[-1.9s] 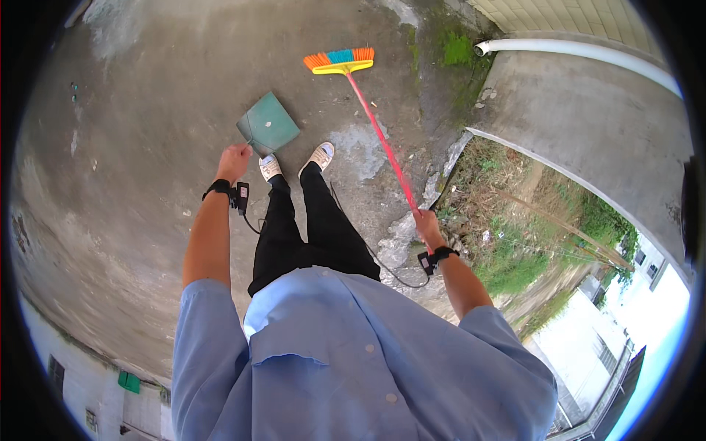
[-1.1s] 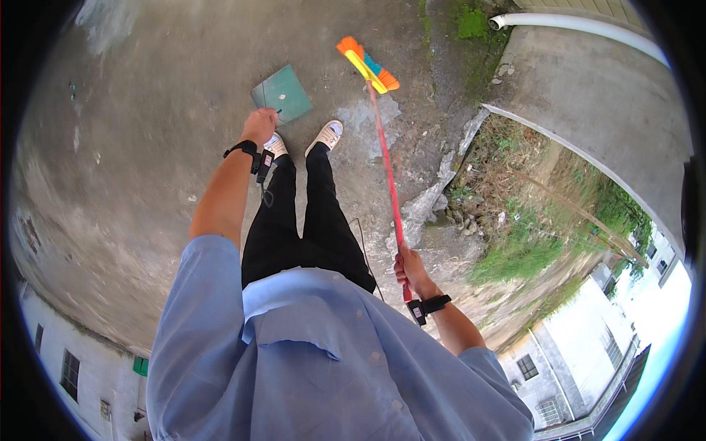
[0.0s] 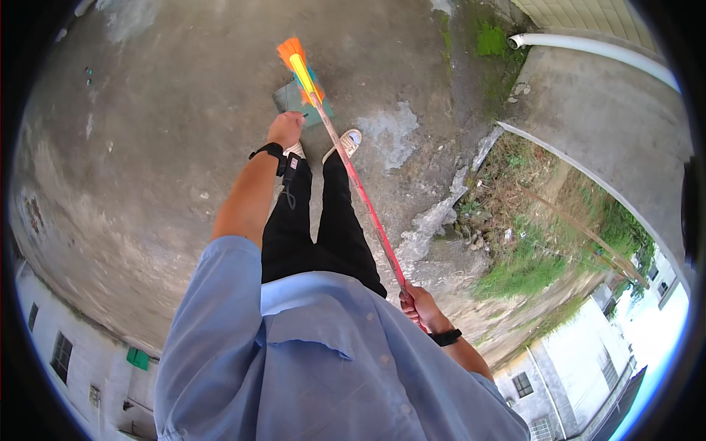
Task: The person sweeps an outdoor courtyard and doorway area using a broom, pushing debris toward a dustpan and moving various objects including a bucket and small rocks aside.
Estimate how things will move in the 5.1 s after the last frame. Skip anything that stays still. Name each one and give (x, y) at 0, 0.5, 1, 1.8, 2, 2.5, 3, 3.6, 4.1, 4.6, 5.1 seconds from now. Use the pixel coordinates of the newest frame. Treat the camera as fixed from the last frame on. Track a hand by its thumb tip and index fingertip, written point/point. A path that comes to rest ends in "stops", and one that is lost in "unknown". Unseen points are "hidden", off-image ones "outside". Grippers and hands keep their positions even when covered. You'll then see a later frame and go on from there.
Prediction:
broom with red handle and orange bristles: (354, 176) (379, 168) (411, 150) (345, 178) (370, 146) (335, 198) (345, 205) (350, 135) (286, 226) (345, 157) (313, 206)
green long-handled dustpan: (293, 101) (292, 119) (289, 129) (281, 127) (278, 129) (275, 137) (262, 146) (254, 159) (245, 163) (241, 166) (251, 158)
left hand: (300, 119)/(301, 119) (297, 134)/(299, 134) (279, 143)/(283, 141) (276, 145)/(280, 144) (276, 147)/(280, 146) (269, 152)/(272, 150) (261, 161)/(264, 158) (244, 173)/(247, 169) (236, 181)/(238, 178) (239, 182)/(243, 179) (246, 174)/(246, 171)
right hand: (408, 280)/(410, 300) (416, 260)/(417, 279) (451, 257)/(448, 276) (414, 288)/(416, 306) (414, 234)/(416, 254) (392, 304)/(391, 321) (376, 282)/(376, 300) (392, 202)/(399, 220) (358, 288)/(366, 305) (386, 242)/(389, 260) (384, 295)/(387, 313)

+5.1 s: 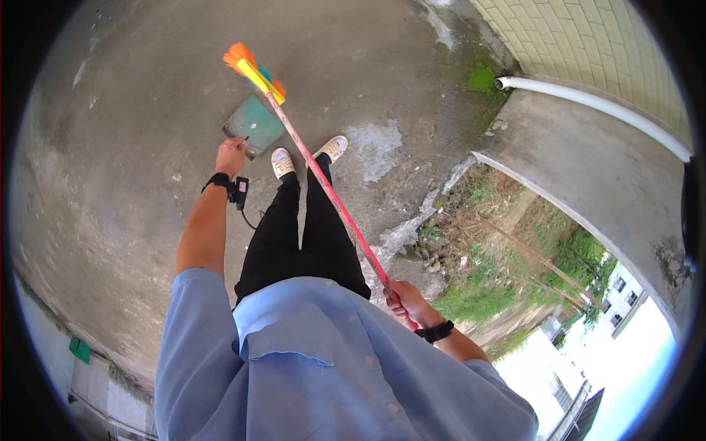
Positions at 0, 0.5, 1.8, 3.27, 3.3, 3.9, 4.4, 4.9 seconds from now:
broom with red handle and orange bristles: (323, 180) (474, 118) (409, 106) (513, 123) (509, 124) (508, 124) (484, 123) (479, 130)
green long-handled dustpan: (254, 126) (301, 103) (317, 79) (384, 73) (388, 75) (392, 65) (374, 68) (376, 64)
left hand: (245, 142)/(244, 140) (278, 118)/(277, 116) (299, 104)/(297, 104) (353, 80)/(345, 83) (361, 82)/(352, 84) (366, 68)/(361, 71) (341, 71)/(337, 74) (352, 71)/(350, 73)
right hand: (391, 277)/(394, 296) (475, 155)/(471, 171) (454, 186)/(458, 205) (501, 151)/(494, 160) (501, 154)/(494, 163) (504, 167)/(497, 179) (481, 191)/(472, 204) (482, 202)/(478, 217)

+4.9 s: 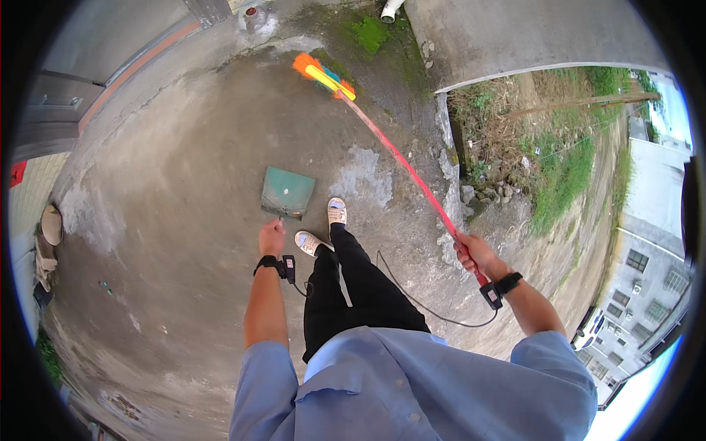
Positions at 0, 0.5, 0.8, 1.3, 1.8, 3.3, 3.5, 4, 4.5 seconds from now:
broom with red handle and orange bristles: (402, 161) (384, 166) (380, 214) (378, 199) (402, 217) (350, 272) (367, 251) (381, 290) (383, 326)
green long-handled dustpan: (287, 192) (285, 190) (288, 191) (289, 196) (283, 220) (262, 271) (266, 294) (293, 317) (298, 328)
left hand: (280, 223)/(281, 221) (282, 226)/(280, 224) (286, 224)/(285, 220) (290, 222)/(288, 218) (280, 237)/(278, 231) (262, 291)/(262, 285) (269, 310)/(268, 304) (301, 328)/(299, 323) (307, 335)/(305, 330)
right hand: (458, 230)/(462, 250) (431, 217)/(438, 234) (475, 270)/(485, 286) (439, 246)/(449, 262) (464, 298)/(464, 315) (431, 323)/(438, 336) (430, 297)/(437, 309) (429, 318)/(436, 328) (451, 359)/(454, 368)

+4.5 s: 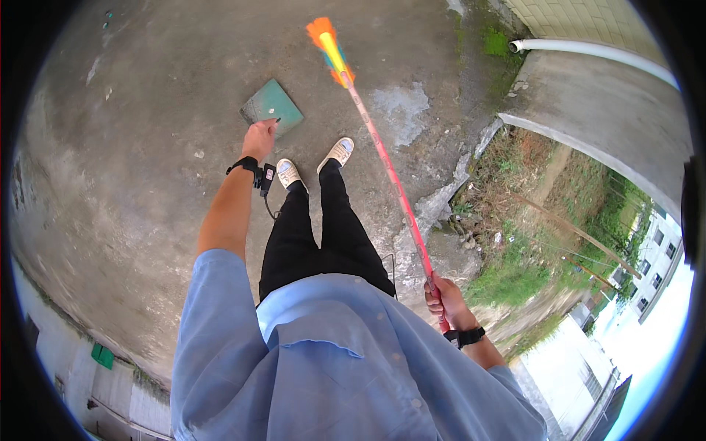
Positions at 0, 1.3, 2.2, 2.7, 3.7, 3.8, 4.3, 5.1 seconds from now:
broom with red handle and orange bristles: (388, 165) (325, 199) (307, 128) outside hidden hidden hidden hidden
green long-handled dustpan: (272, 108) (266, 138) (196, 218) (141, 190) (58, 124) (53, 119) hidden hidden
left hand: (272, 125)/(274, 121) (273, 155)/(273, 154) (199, 239)/(196, 236) (119, 238)/(124, 243) (44, 167)/(48, 167) (42, 152)/(46, 152) unknown
right hand: (437, 272)/(432, 292) (371, 274)/(371, 292) (363, 203)/(364, 214) (280, 15)/(277, 28) unknown

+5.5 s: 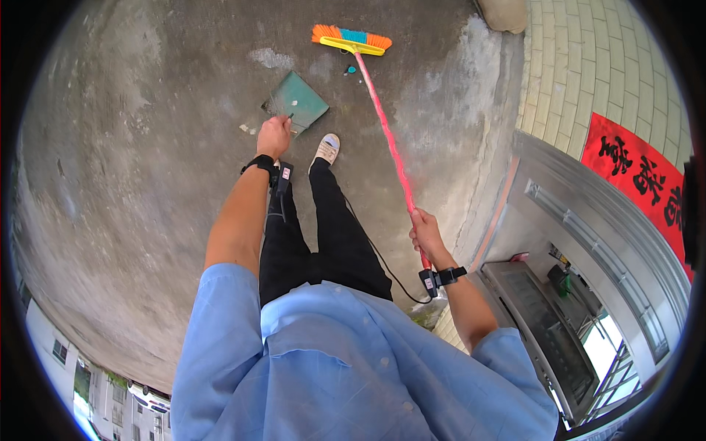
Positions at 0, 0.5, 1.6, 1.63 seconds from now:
broom with red handle and orange bristles: (390, 141) (354, 179) (355, 204) (357, 205)
green long-handled dustpan: (296, 104) (291, 107) (267, 141) (265, 147)
left hand: (288, 121)/(286, 120) (281, 119)/(279, 116) (266, 152)/(265, 149) (266, 152)/(264, 150)
right hand: (415, 211)/(407, 214) (423, 282)/(408, 283) (412, 308)/(397, 308) (414, 307)/(399, 307)

